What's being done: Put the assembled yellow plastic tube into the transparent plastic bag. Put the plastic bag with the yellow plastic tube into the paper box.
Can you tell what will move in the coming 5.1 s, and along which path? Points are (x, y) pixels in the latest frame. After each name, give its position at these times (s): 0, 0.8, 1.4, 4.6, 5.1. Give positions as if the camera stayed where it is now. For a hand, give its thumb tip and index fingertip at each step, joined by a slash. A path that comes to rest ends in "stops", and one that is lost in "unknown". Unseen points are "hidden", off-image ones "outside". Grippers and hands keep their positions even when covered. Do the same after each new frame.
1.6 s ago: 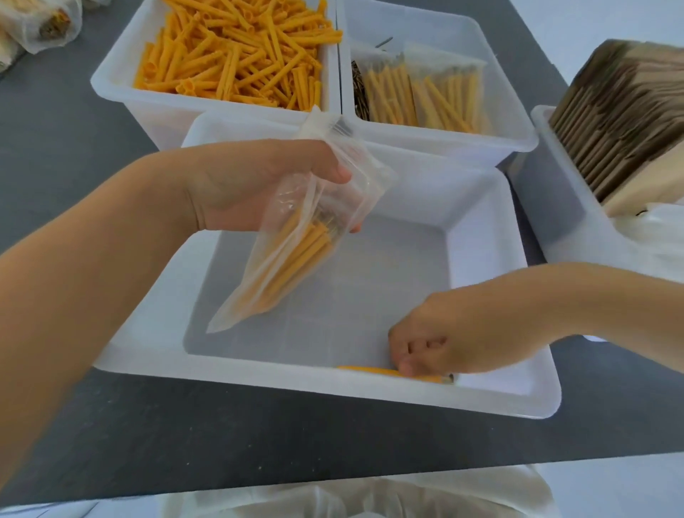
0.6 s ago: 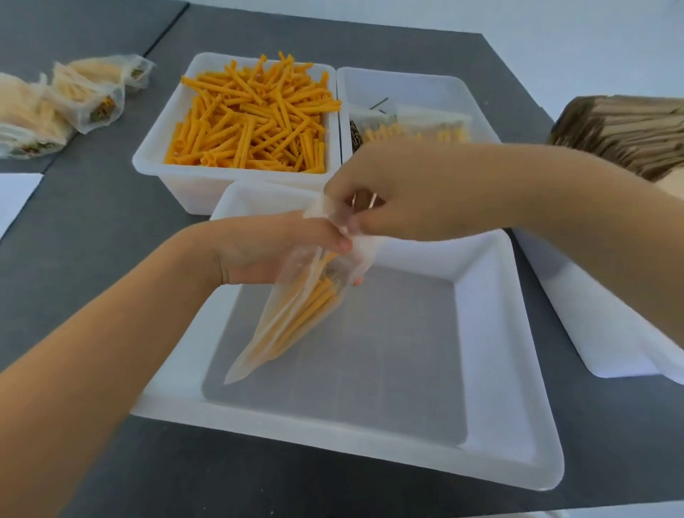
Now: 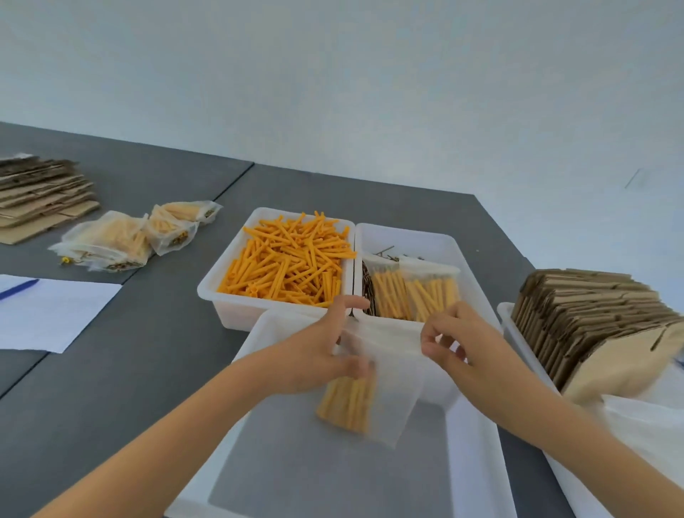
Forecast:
clear bag of yellow tubes: (369, 382) (367, 382) (374, 371) (437, 290) (437, 290)
large white plastic tray: (342, 449) (342, 449) (342, 449) hidden (211, 410)
left hand: (371, 366)/(372, 305) (352, 321)/(350, 320) (349, 307)/(353, 312) unknown
right hand: (422, 343)/(422, 356) (431, 349)/(433, 358) (424, 330)/(423, 334) unknown

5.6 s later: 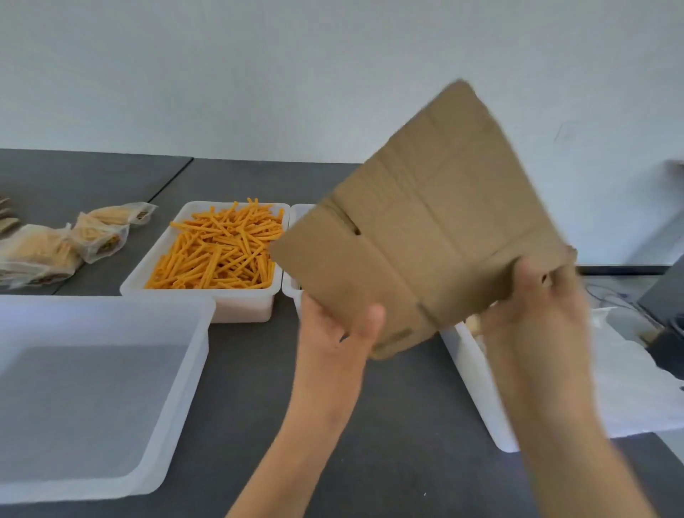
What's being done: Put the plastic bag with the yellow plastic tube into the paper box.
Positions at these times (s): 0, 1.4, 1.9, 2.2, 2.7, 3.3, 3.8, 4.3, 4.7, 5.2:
clear bag of yellow tubes: (362, 258) (362, 258) (362, 258) (362, 258) (362, 258) (362, 258) (362, 260) (396, 214) (327, 348) (327, 368)
small cardboard box: (422, 224) (345, 389) (350, 394) (339, 357) (343, 375) (342, 373) (352, 368) (350, 367) (351, 380) (351, 370)
left hand: (393, 308)/(356, 262) (299, 369)/(290, 327) (359, 386)/(344, 322) (348, 350)/(308, 272) (291, 408)/(294, 384) (331, 401)/(289, 323) (334, 404)/(291, 325) stops
right hand: (531, 253)/(531, 249) (370, 360)/(398, 310) (378, 360)/(353, 340) (413, 401)/(426, 356) (338, 414)/(380, 346) (376, 308)/(371, 274) (358, 263)/(375, 230) (381, 189)/(383, 212) (332, 354)/(320, 338) (317, 323)/(314, 337)

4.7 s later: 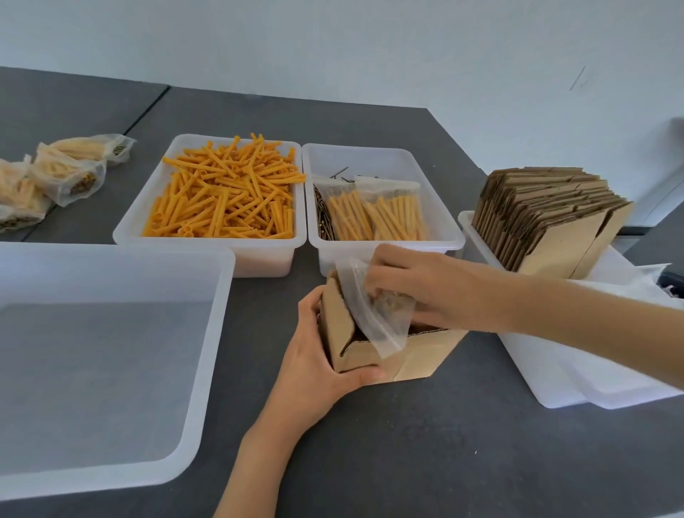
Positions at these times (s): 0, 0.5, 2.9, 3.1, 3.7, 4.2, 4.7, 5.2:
clear bag of yellow tubes: (379, 308) (377, 329) hidden hidden hidden hidden hidden hidden
small cardboard box: (390, 340) (391, 330) (390, 335) (402, 295) (431, 278) (466, 271) stops
small cardboard box: (572, 246) (572, 246) (572, 246) (572, 246) (591, 256) outside (389, 338) (410, 373)
clear bag of yellow tubes: (395, 211) (395, 211) (360, 333) (441, 273) stops
left hand: (389, 375)/(334, 282) (389, 371)/(332, 282) (385, 366)/(335, 279) (403, 328)/(364, 253) (428, 308)/(382, 260) (447, 307)/(394, 242) (333, 363)/(291, 316) (375, 376)/(302, 287)
right hand: (385, 315)/(370, 296) (365, 279)/(360, 295) (371, 335)/(342, 334) (488, 235)/(449, 227) (563, 246)/(569, 231) outside (498, 335)/(507, 285) (480, 380)/(450, 320)

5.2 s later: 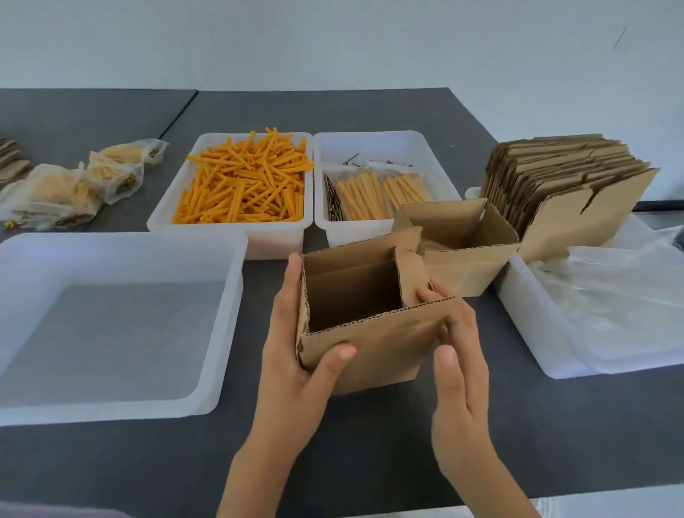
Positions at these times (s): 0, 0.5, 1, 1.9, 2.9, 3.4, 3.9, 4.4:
small cardboard box: (369, 318) (373, 319) (382, 320) (378, 288) (350, 299) (345, 295) (344, 299) (340, 302)
clear bags of yellow tubes: (359, 194) (359, 194) (359, 194) (359, 194) (358, 193) (373, 192) (392, 191) (380, 238)
left hand: (353, 330)/(291, 256) (343, 331)/(333, 276) (330, 311)/(339, 255) (353, 329)/(332, 280) (363, 366)/(299, 271) stops
right hand: (446, 332)/(427, 283) (436, 298)/(399, 281) (404, 301)/(427, 246) (389, 364)/(410, 281) (356, 193)/(376, 181) (348, 176)/(381, 156) (367, 158)/(368, 164) (366, 238)/(378, 193)

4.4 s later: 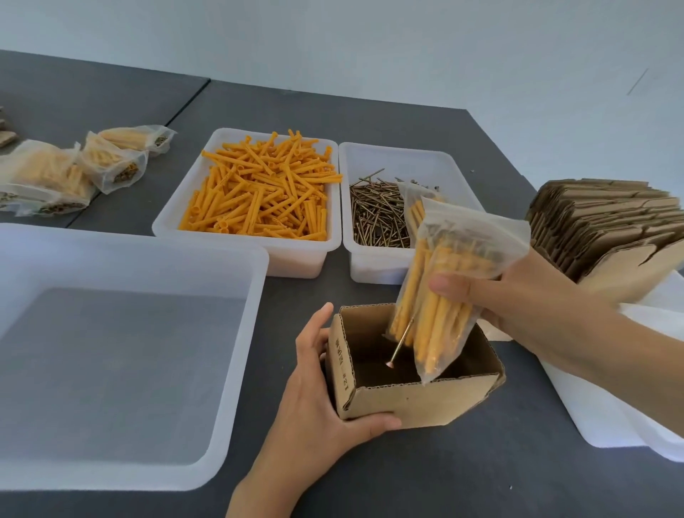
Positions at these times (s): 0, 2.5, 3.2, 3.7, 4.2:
small cardboard box: (415, 374) (417, 365) (414, 366) (400, 379) (372, 363)
clear bags of yellow tubes: (447, 286) (394, 384) (394, 384) (394, 384) hidden
clear bag of yellow tubes: (420, 208) (420, 208) (459, 181) (416, 312) (359, 377)
left hand: (408, 428)/(329, 302) (424, 431)/(353, 315) (422, 436)/(336, 318) (424, 431)/(334, 313) (356, 399)/(322, 312)
right hand: (438, 288)/(432, 226) (370, 245)/(361, 258) (448, 176)/(466, 156) (411, 352)/(422, 290) (385, 360)/(331, 333)

